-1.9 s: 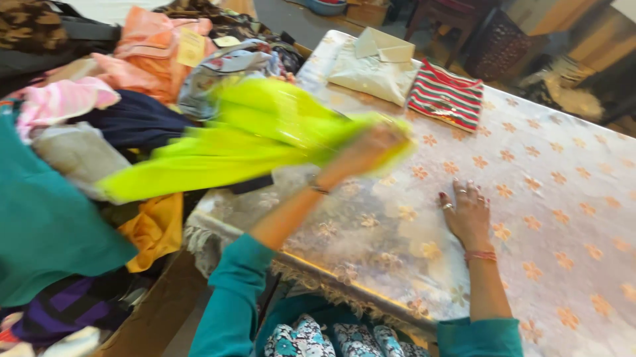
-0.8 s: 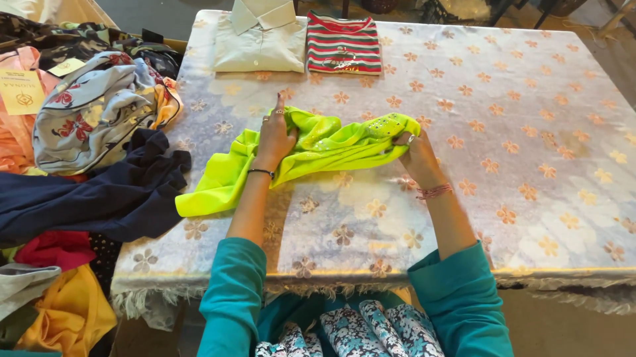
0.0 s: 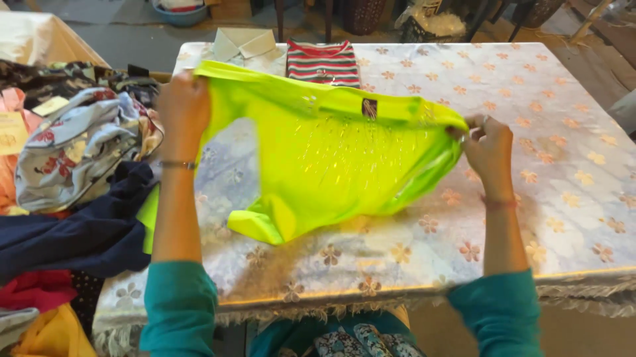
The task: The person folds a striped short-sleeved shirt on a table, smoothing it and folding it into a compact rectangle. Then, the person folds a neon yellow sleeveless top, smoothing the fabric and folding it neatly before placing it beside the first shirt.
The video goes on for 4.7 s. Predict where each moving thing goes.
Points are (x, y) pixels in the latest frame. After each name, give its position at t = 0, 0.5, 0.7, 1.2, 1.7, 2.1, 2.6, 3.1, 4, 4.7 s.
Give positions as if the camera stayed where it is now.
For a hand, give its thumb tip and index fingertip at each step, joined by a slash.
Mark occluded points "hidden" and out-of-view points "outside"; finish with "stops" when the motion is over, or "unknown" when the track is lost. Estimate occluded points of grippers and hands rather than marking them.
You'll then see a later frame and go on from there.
neon yellow top: (333, 154) (430, 74) (314, 167) (315, 153) (315, 155) (316, 157) (323, 158) (320, 157) (315, 153) (317, 145)
right hand: (465, 128)/(460, 124) (520, 136)/(515, 133) (408, 282)/(384, 250) (389, 157)/(392, 135) (416, 144)/(412, 137) (435, 149)/(433, 148) (372, 236)/(367, 211) (408, 187)/(412, 186) (422, 138)/(424, 136) (413, 149)/(427, 148)

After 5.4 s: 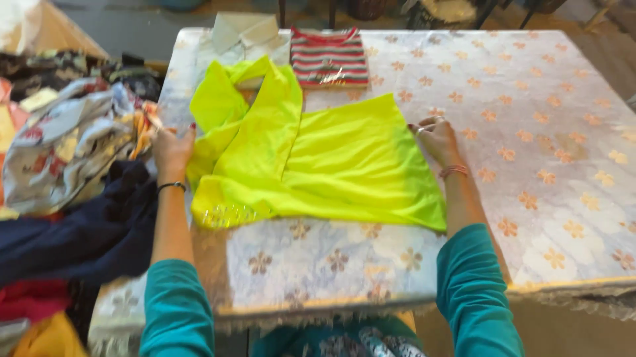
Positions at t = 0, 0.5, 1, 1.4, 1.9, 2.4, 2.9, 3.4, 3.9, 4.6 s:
neon yellow top: (308, 159) (302, 161) (314, 131) (313, 130) (304, 143) (304, 135) (305, 140) (313, 156) (312, 155) (312, 150)
left hand: (192, 127)/(171, 129) (224, 120)/(204, 106) (227, 54)/(195, 28) (277, 131)/(264, 104) (217, 162)/(203, 160) (210, 149)/(205, 148) (213, 164)/(216, 154) (218, 180)/(206, 191) (211, 146)/(205, 151) (215, 179)/(203, 169)
right hand: (410, 126)/(421, 125) (382, 100)/(393, 86) (408, 75)/(417, 61) (378, 134)/(377, 107) (397, 198)/(392, 181) (401, 200)/(398, 186) (427, 187)/(418, 182) (435, 211)/(427, 200) (437, 162)/(439, 157) (431, 163)/(432, 151)

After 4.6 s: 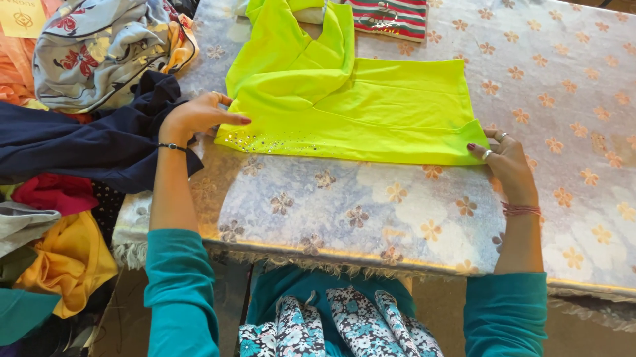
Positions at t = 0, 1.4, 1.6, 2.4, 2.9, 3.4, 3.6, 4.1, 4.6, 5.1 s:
neon yellow top: (348, 109) (346, 117) (346, 117) (346, 117) (363, 123) (344, 110) stops
left hand: (247, 121)/(234, 108) (314, 130)/(287, 87) (297, 119)/(267, 85) (319, 141)/(306, 91) (286, 110)/(272, 85) (262, 99)/(252, 93) (250, 115)/(247, 105) (238, 130)/(238, 123) (239, 121)/(238, 116) (328, 133)/(315, 99)
right hand: (471, 146)/(474, 134) (412, 165)/(423, 129) (430, 154)/(445, 125) (372, 68)/(386, 57) (351, 26)/(348, 3) outside (437, 53)/(440, 48) (444, 134)/(440, 126) (459, 140)/(446, 134) (361, 143)/(369, 110)

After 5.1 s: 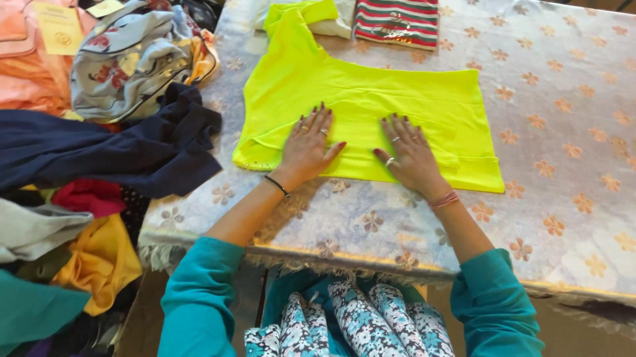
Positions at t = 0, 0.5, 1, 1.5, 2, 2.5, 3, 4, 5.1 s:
left hand: (342, 144)/(329, 110) (293, 138)/(259, 111) (275, 143)/(234, 117) (272, 138)/(228, 115) (344, 137)/(323, 100) (339, 139)/(323, 105) (313, 95)/(285, 67) outside (253, 67)/(237, 74)
right hand: (375, 154)/(382, 121) (391, 150)/(405, 119) (391, 150)/(405, 120) (389, 152)/(405, 121) (390, 153)/(404, 122) (389, 151)/(402, 120) (430, 114)/(449, 89) (461, 85)/(458, 74) (472, 121)/(467, 115)

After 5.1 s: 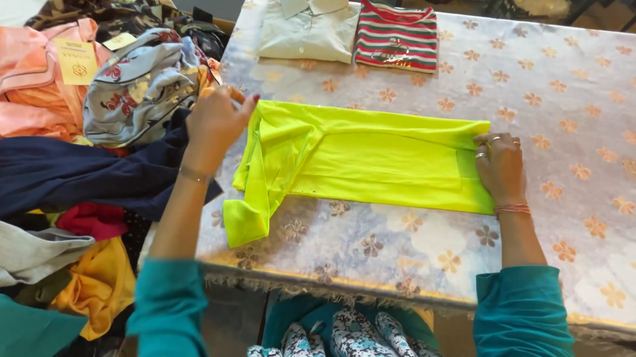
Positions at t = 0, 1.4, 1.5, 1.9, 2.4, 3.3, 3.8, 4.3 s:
left hand: (256, 98)/(241, 104) (263, 83)/(252, 86) (268, 79)/(250, 74) (315, 109)/(304, 87) (318, 108)/(306, 81) (333, 119)/(315, 93) (268, 88)/(260, 78) (266, 72)/(261, 67)
right hand: (481, 149)/(476, 142) (494, 111)/(500, 109) (469, 110)/(477, 101) (463, 138)/(455, 126) (477, 130)/(473, 127) (424, 137)/(444, 106) (427, 137)/(438, 114) (426, 138)/(437, 114)

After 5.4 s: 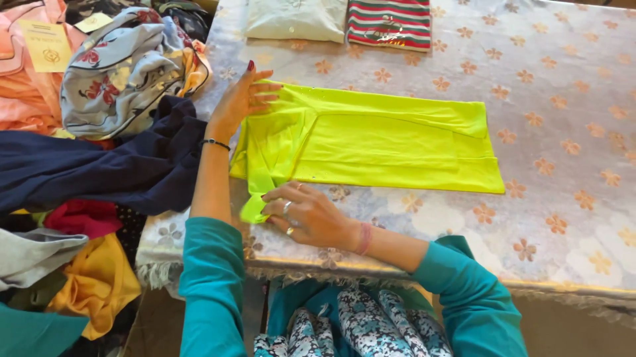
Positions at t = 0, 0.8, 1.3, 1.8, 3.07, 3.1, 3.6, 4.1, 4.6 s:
left hand: (250, 65)/(272, 73) (296, 133)/(290, 121) (296, 143)/(305, 127) (306, 140)/(300, 119) (308, 153)/(308, 137) (307, 152)/(308, 136) (296, 126)/(291, 127) (266, 95)/(252, 82) (264, 89)/(254, 84)
right hand: (272, 221)/(265, 209) (392, 106)/(386, 99) (402, 90)/(383, 95) (412, 103)/(415, 92) (361, 134)/(368, 120) (362, 132)/(369, 122) (438, 87)/(450, 66) (474, 99)/(490, 94) (477, 101)/(484, 102)

